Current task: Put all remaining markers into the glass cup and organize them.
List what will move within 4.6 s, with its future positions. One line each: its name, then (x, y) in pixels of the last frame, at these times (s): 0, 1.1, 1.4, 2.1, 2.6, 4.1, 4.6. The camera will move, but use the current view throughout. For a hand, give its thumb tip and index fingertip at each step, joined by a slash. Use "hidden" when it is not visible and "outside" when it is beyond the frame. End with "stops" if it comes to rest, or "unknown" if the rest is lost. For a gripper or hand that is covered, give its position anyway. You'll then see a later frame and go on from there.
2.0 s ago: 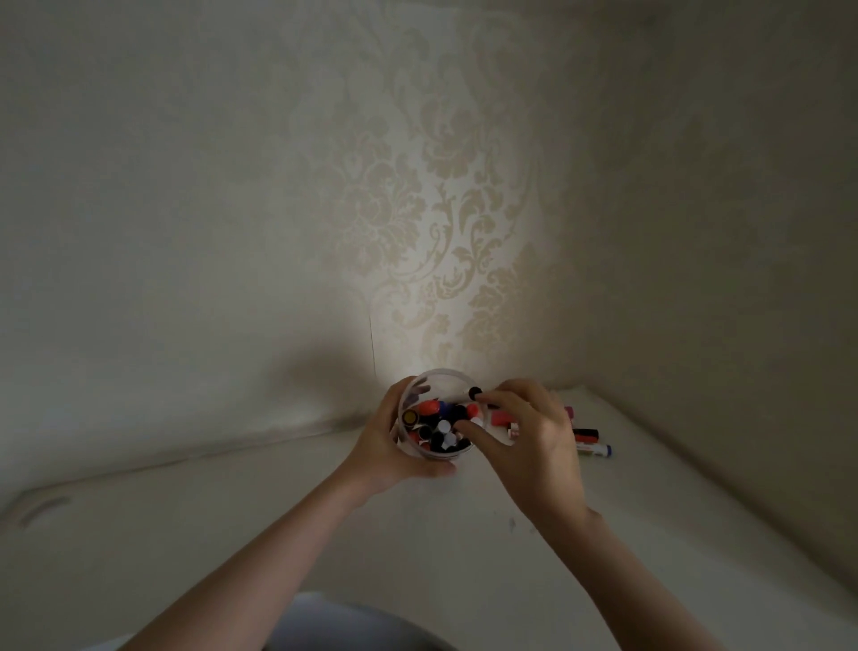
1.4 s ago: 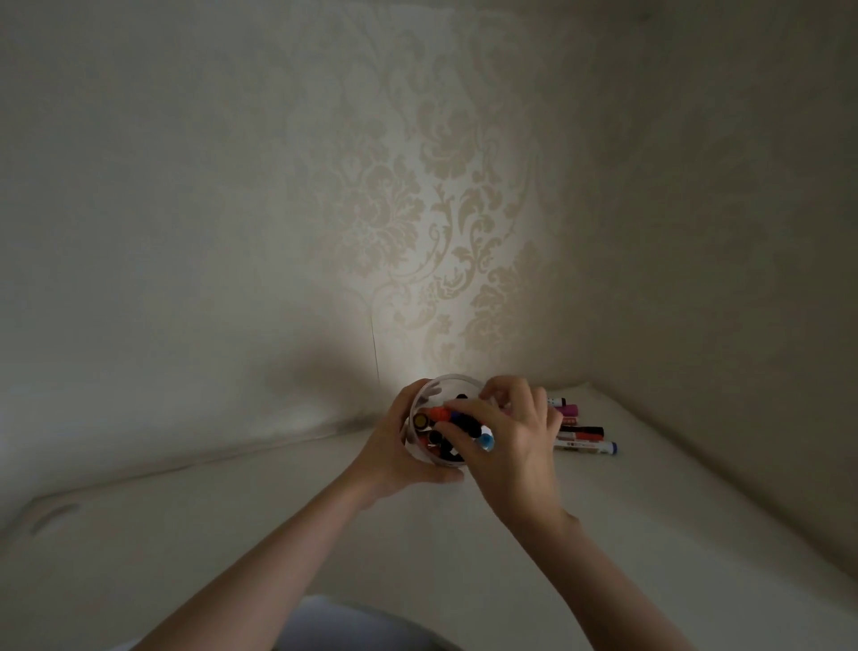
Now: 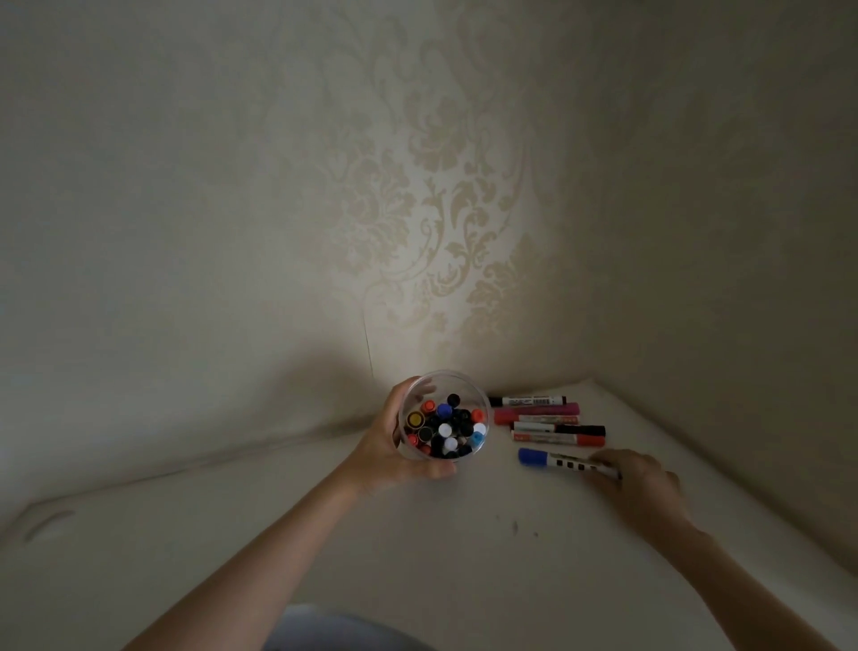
clear cup: (445, 416) (433, 418) (438, 419) (446, 427) stops
orange-red capped marker: (428, 405) (411, 405) (406, 405) (414, 410) stops
white marker with blue cap: (568, 463) (459, 422) (418, 407) (427, 413) stops
white marker with orange cap: (559, 439) (559, 439) (559, 439) (559, 438) (427, 416) (437, 396) (429, 402)
slim black and white marker: (559, 428) (559, 428) (559, 428) (559, 428) hidden (552, 446) (490, 405)
right hand: (586, 467)/(586, 459) (434, 402)/(446, 404) (569, 429)/(572, 423) (624, 432)/(624, 424) (479, 406)/(479, 394) (585, 451)/(581, 440) (524, 404)/(538, 387)

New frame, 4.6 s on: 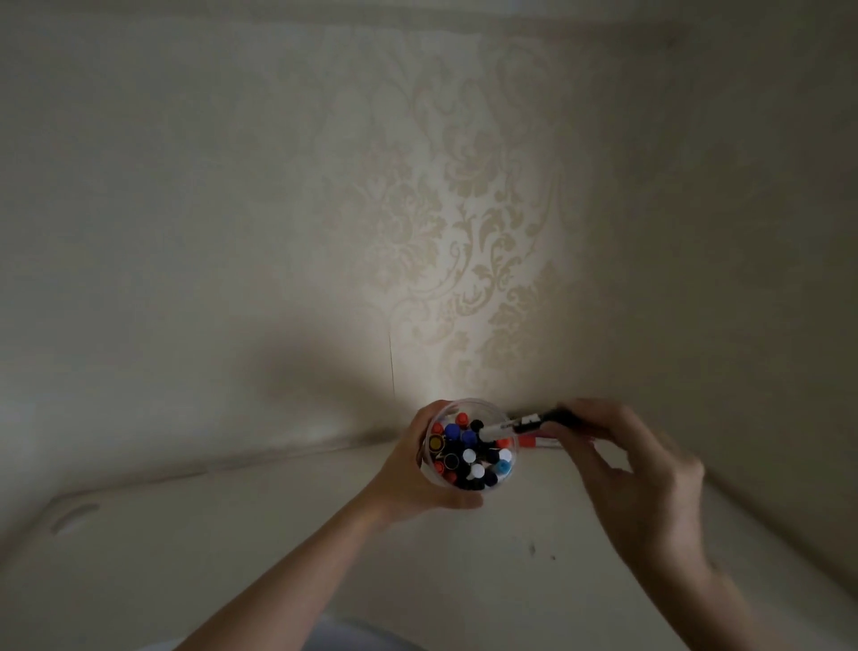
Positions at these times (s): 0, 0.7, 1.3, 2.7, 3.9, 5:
white marker with orange cap: (463, 419) (464, 415) (469, 409) (462, 412) hidden (481, 413)
white marker with red cap: (542, 440) (542, 440) (552, 461) (484, 416) hidden hidden
magenta marker: (560, 434) (560, 434) (560, 434) (560, 434) (488, 408) (466, 415)
left hand: (479, 498)/(462, 406) (469, 491)/(451, 405) (473, 483)/(458, 400) (476, 492)/(460, 406) (486, 500)/(467, 408) (498, 499)/(470, 408)
right hand: (553, 426)/(568, 410) (563, 401)/(534, 403) (579, 469)/(583, 460) (569, 470)/(576, 443) (486, 412)/(487, 394) (477, 438)/(473, 422)

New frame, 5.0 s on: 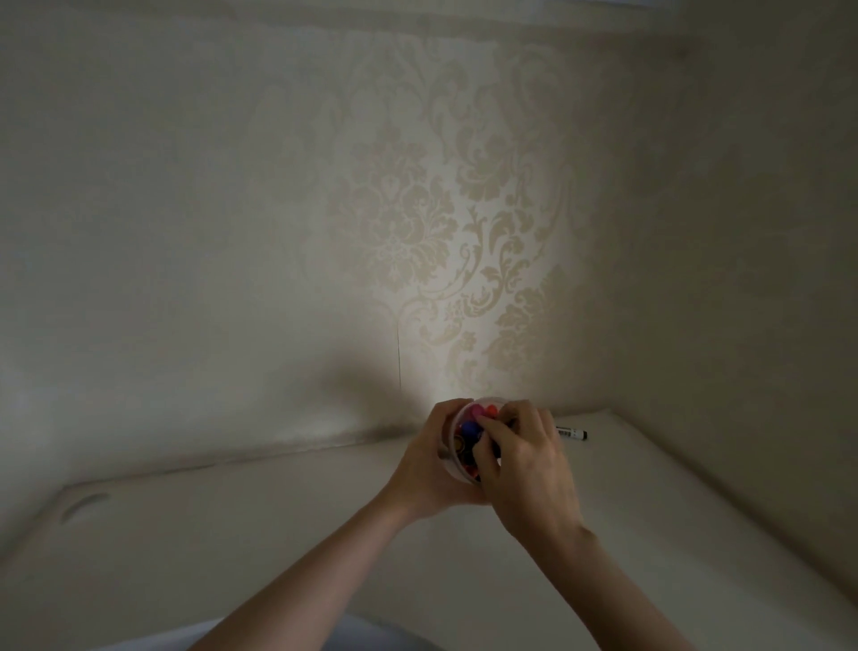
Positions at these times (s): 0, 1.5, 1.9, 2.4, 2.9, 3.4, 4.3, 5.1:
clear cup: (475, 442) (472, 452) (466, 451) (460, 436) (464, 444) (474, 453) (474, 442) (556, 490)
white marker with blue cap: (468, 428) (454, 437) (446, 436) (441, 427) (450, 431) (461, 437) (452, 429) hidden
white marker with orange cap: (491, 411) (474, 417) (466, 414) (458, 403) (469, 410) (480, 418) (471, 413) (553, 429)
magenta marker: (476, 412) (457, 420) (450, 418) (445, 410) (453, 413) (467, 419) (458, 412) (535, 429)
thick white marker with black cap: (566, 432) (558, 429) (510, 425) (485, 401) (483, 401) (492, 430) (495, 419) (579, 433)
left hand: (505, 495)/(478, 406) (484, 506)/(454, 414) (480, 500)/(447, 413) (472, 483)/(443, 406) (483, 492)/(452, 411) (491, 501)/(460, 413) (495, 492)/(459, 410) (547, 528)/(526, 451)
right hand: (485, 435)/(481, 420) (574, 438)/(594, 422) (522, 437)/(526, 422) (487, 404)/(503, 415) (475, 398)/(493, 408) (496, 442)/(493, 425) (482, 501)/(511, 417) (567, 536)/(572, 478)

